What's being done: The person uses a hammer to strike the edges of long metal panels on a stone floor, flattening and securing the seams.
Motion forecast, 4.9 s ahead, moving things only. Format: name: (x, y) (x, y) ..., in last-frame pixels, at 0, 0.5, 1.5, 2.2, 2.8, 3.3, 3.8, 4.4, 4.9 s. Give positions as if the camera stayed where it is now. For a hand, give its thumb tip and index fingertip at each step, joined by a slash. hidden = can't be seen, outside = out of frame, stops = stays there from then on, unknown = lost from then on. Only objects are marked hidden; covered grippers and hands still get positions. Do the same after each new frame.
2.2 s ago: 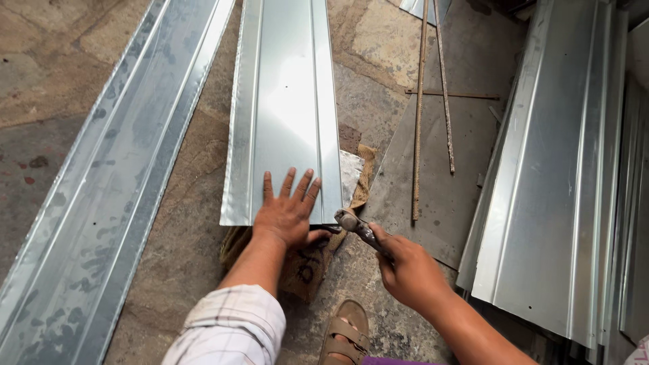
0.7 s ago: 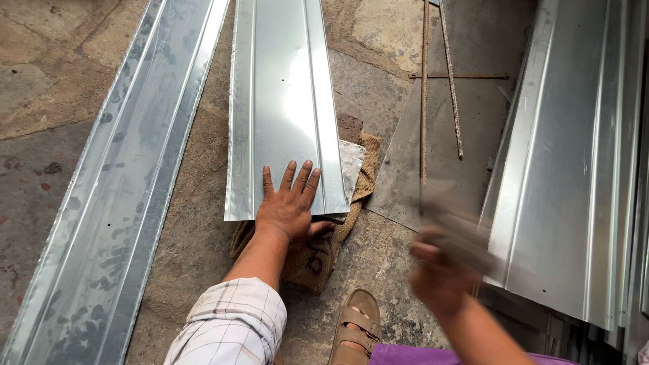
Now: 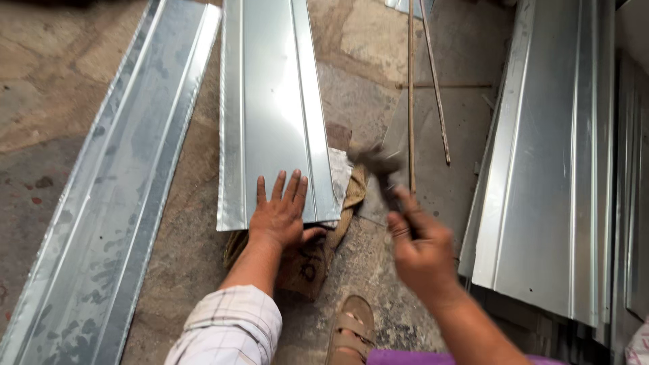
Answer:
ball-peen hammer: (389, 191) (366, 200) (372, 180) (331, 171) (326, 179) (331, 178) (496, 113) (474, 153) (419, 190)
long shiny ribbed metal panel: (273, 90) (272, 92) (268, 105) (260, 98) (296, 98) (285, 102) (286, 93) stops
left hand: (324, 231)/(304, 177) (321, 234)/(300, 179) (307, 254)/(287, 199) (300, 263)/(291, 211) (282, 252)/(285, 212) (293, 208)/(276, 185) (286, 197)/(272, 172) stops
right hand: (393, 225)/(394, 198) (375, 233)/(379, 201) (348, 200)/(361, 200) (315, 189)/(339, 180) (315, 198)/(338, 187) (316, 198)/(342, 186) (455, 141)/(425, 149) (427, 199)/(417, 189) (388, 225)/(387, 223)

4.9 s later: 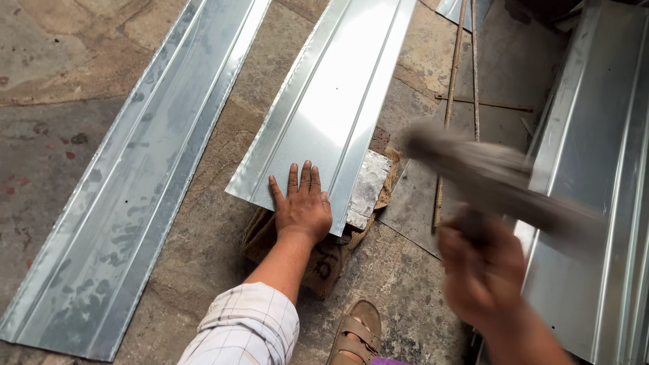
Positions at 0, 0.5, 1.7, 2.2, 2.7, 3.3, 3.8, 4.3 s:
ball-peen hammer: (479, 208) (460, 201) (508, 291) (488, 275) (459, 264) (384, 212) (385, 211) (378, 213)
left hand: (323, 195)/(312, 166) (322, 194)/(312, 165) (321, 196)/(311, 167) (323, 194)/(313, 165) (322, 195)/(312, 167) (322, 195)/(313, 166) (323, 195)/(312, 166) (341, 223)/(315, 179)
right hand: (440, 239)/(436, 236) (430, 237)/(424, 235) (441, 260)/(436, 239) (435, 260)/(432, 250) (410, 247)/(414, 242) (388, 224)/(389, 225) stops

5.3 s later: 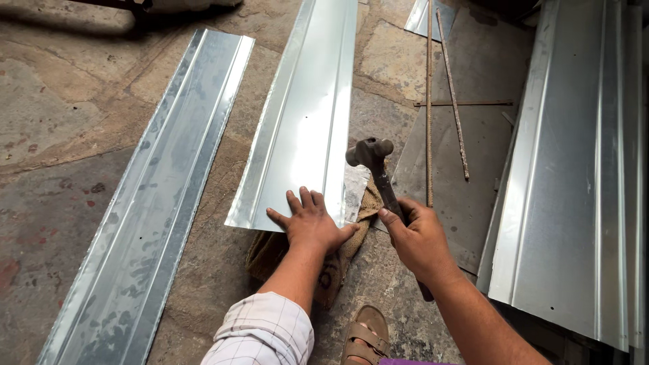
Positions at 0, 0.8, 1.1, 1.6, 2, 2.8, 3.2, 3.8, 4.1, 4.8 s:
ball-peen hammer: (386, 191) (412, 190) (397, 209) (503, 209) (363, 228) (475, 206) (382, 204) (417, 225) (369, 223) (425, 200)
long shiny ribbed metal panel: (306, 117) (322, 129) (322, 129) (313, 126) (325, 120) (324, 116) (324, 116) (326, 120) (324, 121) (316, 125)
left hand: (353, 230)/(314, 190) (321, 272)/(307, 216) (333, 249)/(303, 207) (339, 243)/(304, 196) (345, 236)/(309, 191) (342, 232)/(308, 191) (341, 236)/(307, 191) (339, 237)/(308, 193) (334, 238)/(306, 194) (318, 244)/(302, 203)
right hand: (381, 210)/(381, 215) (400, 205)/(404, 221) (391, 227)/(396, 234) (547, 243)/(567, 214) (376, 237)/(376, 229) (414, 224)/(417, 217) (380, 241)/(381, 232) (385, 240)/(390, 241) (373, 245)/(374, 238) (409, 232)/(411, 230)

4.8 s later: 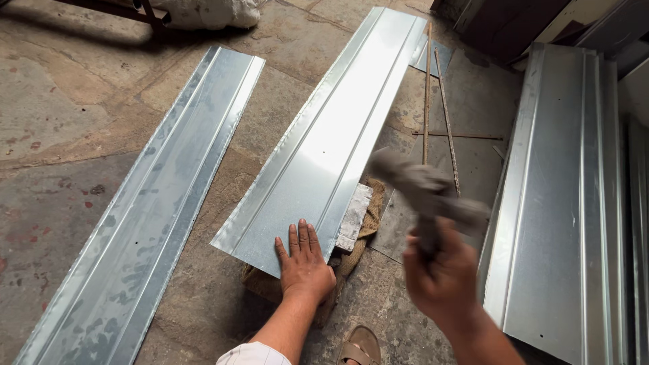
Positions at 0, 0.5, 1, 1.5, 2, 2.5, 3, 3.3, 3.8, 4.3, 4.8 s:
ball-peen hammer: (427, 221) (411, 224) (393, 224) (399, 211) (384, 216) (381, 214) (371, 211) (361, 233) (379, 235) (396, 243) (426, 263)
long shiny ribbed metal panel: (323, 152) (322, 152) (320, 154) (318, 153) (317, 155) (317, 158) (314, 157) (312, 162) (314, 159) (313, 161) (314, 165)
left hand: (321, 266)/(307, 225) (323, 266)/(305, 226) (320, 269)/(307, 230) (318, 271)/(306, 231) (317, 273)/(306, 233) (317, 276)/(306, 235) (316, 278)/(306, 237) (313, 282)/(304, 241) (311, 283)/(303, 241) (310, 289)/(302, 248) (311, 288)/(304, 248)
right hand: (413, 251)/(415, 249) (393, 259)/(394, 248) (389, 254)/(386, 247) (393, 247)/(394, 235) (383, 254)/(384, 242) (384, 247)/(384, 237) (376, 243)/(377, 237) (372, 249)/(373, 243) (373, 258)/(376, 247) (380, 247)/(384, 242) (396, 250)/(398, 233)

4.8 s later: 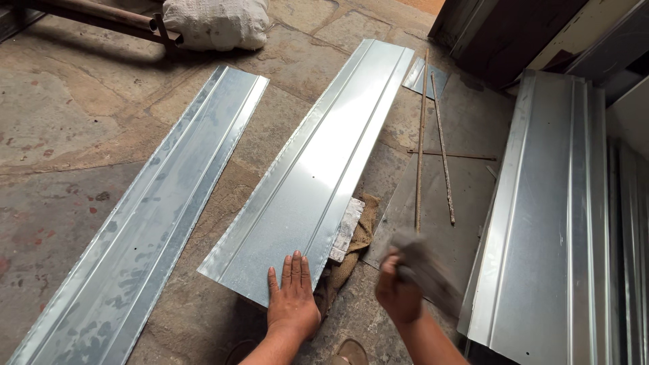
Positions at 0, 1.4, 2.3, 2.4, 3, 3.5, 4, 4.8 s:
ball-peen hammer: (416, 274) (462, 223) (377, 222) (409, 203) (364, 249) (368, 247) (376, 249) (427, 205)
left hand: (305, 297)/(299, 257) (296, 310)/(294, 271) (303, 317)/(294, 273) (306, 313)/(296, 271) (316, 287)/(298, 247) (309, 293)/(299, 251) (301, 296)/(295, 254) (293, 307)/(287, 262)
right hand: (387, 260)/(390, 244) (405, 235)/(414, 229) (372, 243)/(375, 244) (392, 224)/(394, 231) (371, 265)/(373, 249) (368, 268)/(369, 259) (368, 263)/(370, 250) (407, 235)/(411, 230)

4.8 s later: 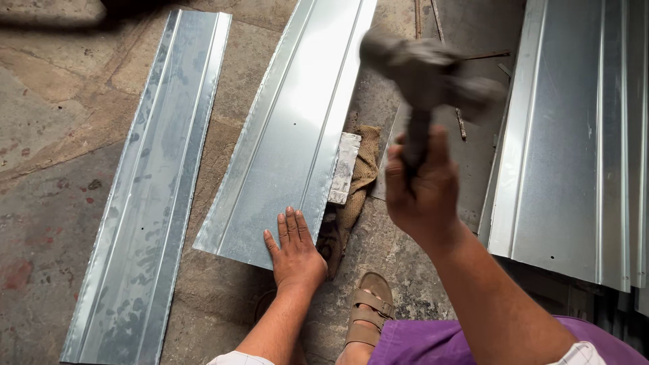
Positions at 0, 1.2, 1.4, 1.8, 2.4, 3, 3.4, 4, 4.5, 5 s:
ball-peen hammer: (419, 127) (404, 190) (361, 171) (354, 189) (354, 184) (350, 161) (354, 184) (360, 168) (343, 176) (366, 175)
long shiny ribbed metal panel: (295, 125) (293, 136) (292, 138) (288, 140) (288, 147) (290, 143) (286, 150) (292, 146) (286, 151) (291, 150)
left hand: (307, 254)/(293, 213) (300, 267)/(289, 225) (299, 271)/(288, 229) (296, 275)/(285, 232) (293, 278)/(284, 235) (293, 279)/(287, 239) (295, 282)/(288, 241) stops
right hand: (400, 166)/(405, 159) (378, 182)/(380, 179) (370, 192)/(368, 183) (363, 192)/(359, 179) (371, 202)/(368, 195) (366, 191)/(364, 180) (366, 200)/(364, 189) (367, 191)/(367, 172) (359, 193)/(354, 175) (375, 197)/(377, 180)

